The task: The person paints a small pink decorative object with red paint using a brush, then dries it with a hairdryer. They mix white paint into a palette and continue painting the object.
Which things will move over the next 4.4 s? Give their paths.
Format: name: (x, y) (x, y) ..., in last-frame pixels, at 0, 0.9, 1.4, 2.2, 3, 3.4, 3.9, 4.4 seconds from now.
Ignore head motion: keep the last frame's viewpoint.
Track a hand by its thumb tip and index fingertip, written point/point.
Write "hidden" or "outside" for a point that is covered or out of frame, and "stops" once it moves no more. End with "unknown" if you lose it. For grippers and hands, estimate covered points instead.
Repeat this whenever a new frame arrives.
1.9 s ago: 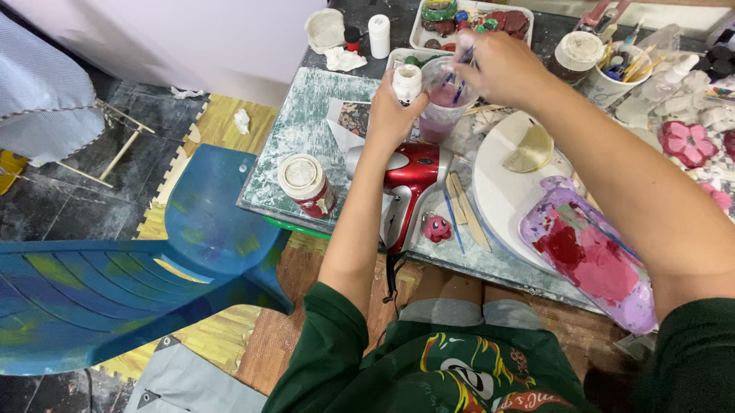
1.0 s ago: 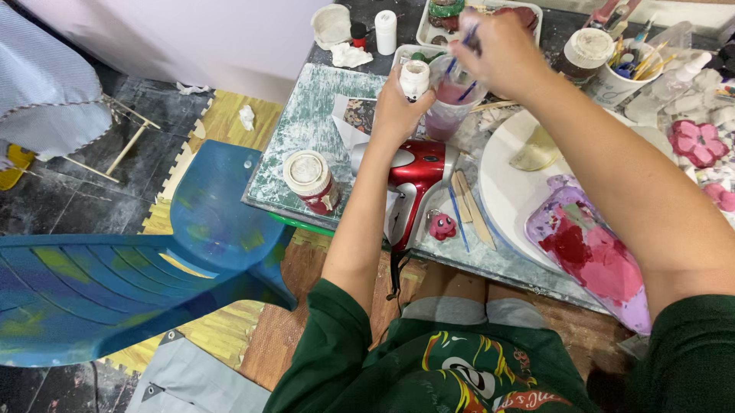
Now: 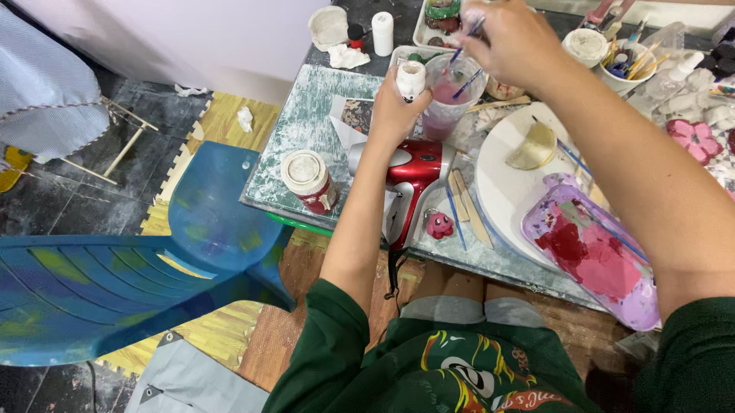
small white paint bottle: (410, 80) (410, 83) (409, 81) (410, 84) (461, 187) (534, 252) (573, 293) (600, 319)
dark blue paintbrush: (465, 40) (460, 50) (468, 67) (500, 54) (618, 83) outside outside outside
left hand: (429, 92)/(409, 71) (430, 95)/(411, 75) (430, 93)/(411, 70) (432, 89)/(408, 75) (487, 186)/(473, 169) (568, 246)/(558, 234) (591, 307)/(596, 276) (598, 342)/(627, 312)
right hand: (457, 48)/(469, 40) (453, 52)/(468, 44) (455, 79)/(468, 70) (495, 41)/(507, 37) (637, 68)/(637, 66) outside outside outside

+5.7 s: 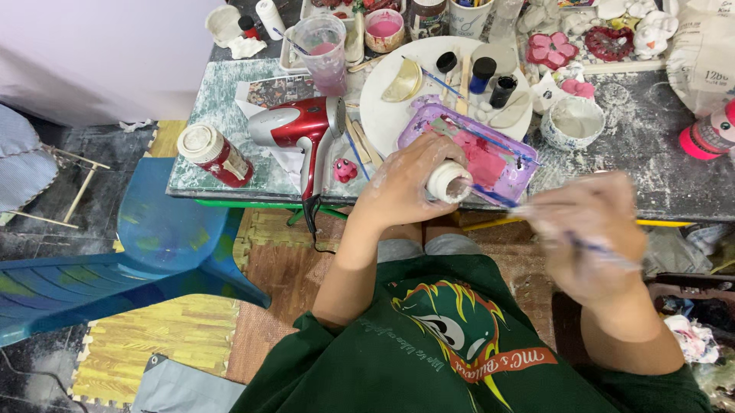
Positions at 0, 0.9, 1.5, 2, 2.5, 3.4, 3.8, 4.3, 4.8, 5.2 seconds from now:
dark blue paintbrush: (546, 221) (498, 203) (490, 204) (491, 208) (492, 202) (609, 200) (499, 213) (495, 207) (549, 188) (594, 205)
left hand: (461, 198)/(459, 163) (458, 203)/(462, 163) (457, 207)/(460, 170) (457, 207)/(461, 169) (457, 203)/(462, 167) (446, 197)/(445, 158) (453, 200)/(456, 160) (452, 201)/(459, 159) (446, 197)/(453, 156) (448, 203)/(451, 164)
right hand: (536, 207)/(532, 213) (486, 208)/(485, 198) (476, 206)/(479, 194) (480, 213)/(472, 199) (478, 209)/(474, 192) (681, 195)/(636, 203) (490, 222)/(487, 206) (498, 217)/(482, 202) (574, 171)/(546, 187) (652, 197)/(606, 213)

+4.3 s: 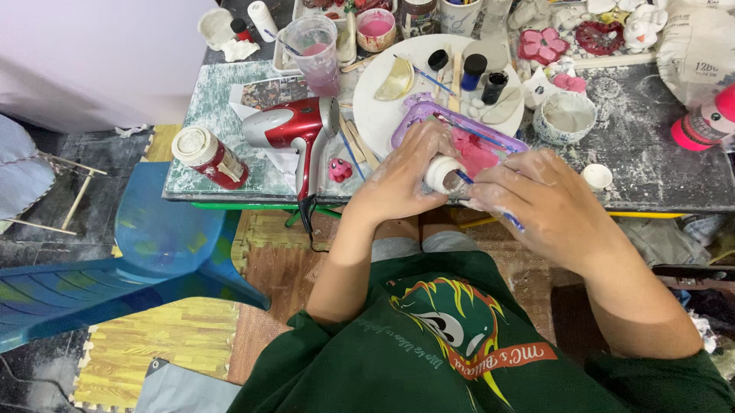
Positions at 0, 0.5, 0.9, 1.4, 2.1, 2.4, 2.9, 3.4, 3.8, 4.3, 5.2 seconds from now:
small white paint bottle: (443, 176) (437, 174) (433, 179) (441, 178) (443, 174) (448, 172) (445, 172) (444, 170) (450, 169) (422, 159) (395, 174)
dark blue paintbrush: (488, 200) (541, 180) (586, 196) (492, 222) (513, 220) (504, 206) (507, 195) (504, 201) (494, 188) (574, 167) (542, 180)
left hand: (446, 195)/(452, 153) (440, 192)/(446, 150) (442, 198)/(444, 158) (448, 192)/(452, 155) (454, 187)/(455, 152) (449, 189)/(459, 151) (446, 191)/(460, 151) (441, 192)/(458, 149) (444, 190)/(461, 148) (424, 181)/(423, 142) (405, 184)/(395, 158)
right hand: (492, 210)/(474, 195) (565, 162)/(538, 179) (642, 186)/(598, 203) (484, 231)/(481, 216) (500, 217)/(502, 211) (491, 212)/(489, 201) (489, 194)/(485, 185) (491, 202)/(488, 193) (486, 184)/(483, 181) (624, 159)/(596, 168) (557, 178)/(547, 181)

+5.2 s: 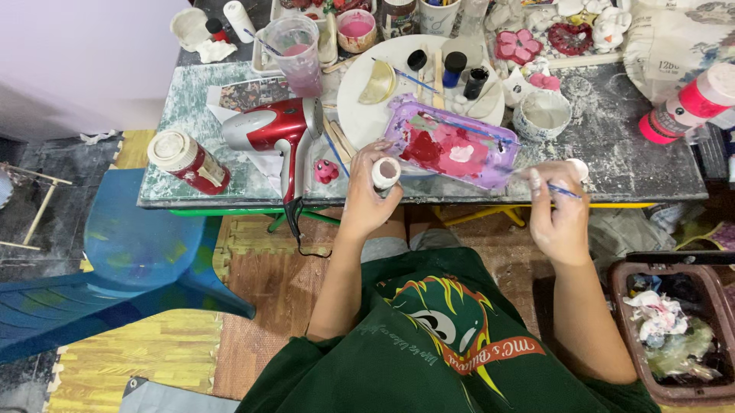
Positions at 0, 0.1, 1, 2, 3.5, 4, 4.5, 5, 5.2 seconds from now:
dark blue paintbrush: (528, 177) (535, 178) (534, 152) (535, 159) (527, 172) (539, 165) (523, 158) stops
right hand: (542, 175)/(533, 178) (542, 172)/(534, 178) (559, 143)/(549, 159) (554, 156)/(546, 164) (539, 171)/(526, 170) (548, 158)/(537, 162) (527, 148)/(518, 150) (541, 148)/(531, 153) (546, 148)/(537, 154)

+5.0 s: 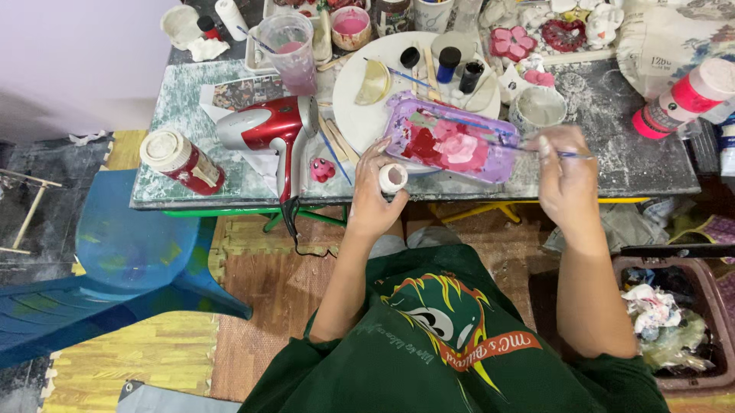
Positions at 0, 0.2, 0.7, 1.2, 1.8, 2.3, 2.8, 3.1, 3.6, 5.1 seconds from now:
small white paint bottle: (392, 179) (393, 179) (392, 180) (393, 181) (392, 180) (390, 179) (344, 127) (351, 101) (357, 85) (357, 85)
dark blue paintbrush: (523, 149) (524, 152) (536, 154) (540, 151) (543, 146) (533, 161) (534, 158) (530, 162) (536, 155) (421, 130)
light blue paintbrush: (466, 123) (466, 123) (466, 123) (466, 123) (466, 123) (466, 123) (466, 123) (466, 123) (466, 123) (487, 127)
left hand: (401, 189)/(393, 162) (401, 188)/(392, 161) (399, 189)/(391, 161) (400, 189)/(392, 163) (400, 189)/(391, 162) (399, 189)/(389, 162) (367, 135)/(349, 107) (373, 109)/(346, 84) (383, 150)/(378, 132) (436, 140)/(432, 138)
right hand: (541, 145)/(531, 150) (545, 145)/(536, 151) (558, 140)/(551, 153) (566, 133)/(551, 148) (561, 137)/(544, 149) (539, 159)/(527, 166) (545, 157)/(532, 159) (547, 155)/(533, 159) (560, 146)/(544, 167) (505, 144)/(511, 132)

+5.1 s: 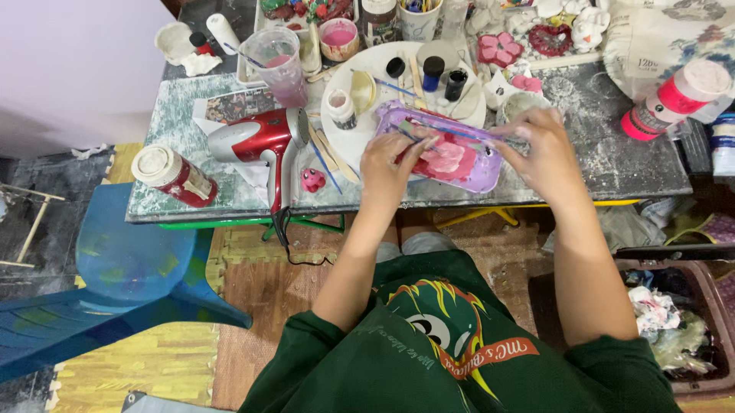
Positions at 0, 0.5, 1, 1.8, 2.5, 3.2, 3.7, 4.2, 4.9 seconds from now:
dark blue paintbrush: (409, 137) (377, 142) (405, 105) (409, 107) (411, 107) (418, 105) stops
light blue paintbrush: (473, 132) (473, 136) (506, 157) (471, 185) (476, 179) (472, 182) (466, 182) (491, 159) (480, 177)
purple paint palette tray: (440, 149) (422, 157) (430, 158) stops
left hand: (424, 146)/(420, 144) (390, 149)/(389, 143) (416, 121)/(418, 105) (419, 120)/(418, 109) (421, 121)/(418, 110) (432, 119)/(411, 117) (433, 116)/(411, 115) (431, 114)/(409, 118) (427, 114)/(414, 110)
right hand: (493, 148)/(498, 136) (501, 153)/(505, 145) (534, 160)/(539, 155) (482, 184)/(475, 186) (485, 172)/(478, 176) (478, 177)/(475, 181) (477, 182)/(472, 181) (505, 153)/(495, 160) (487, 175)/(475, 174)

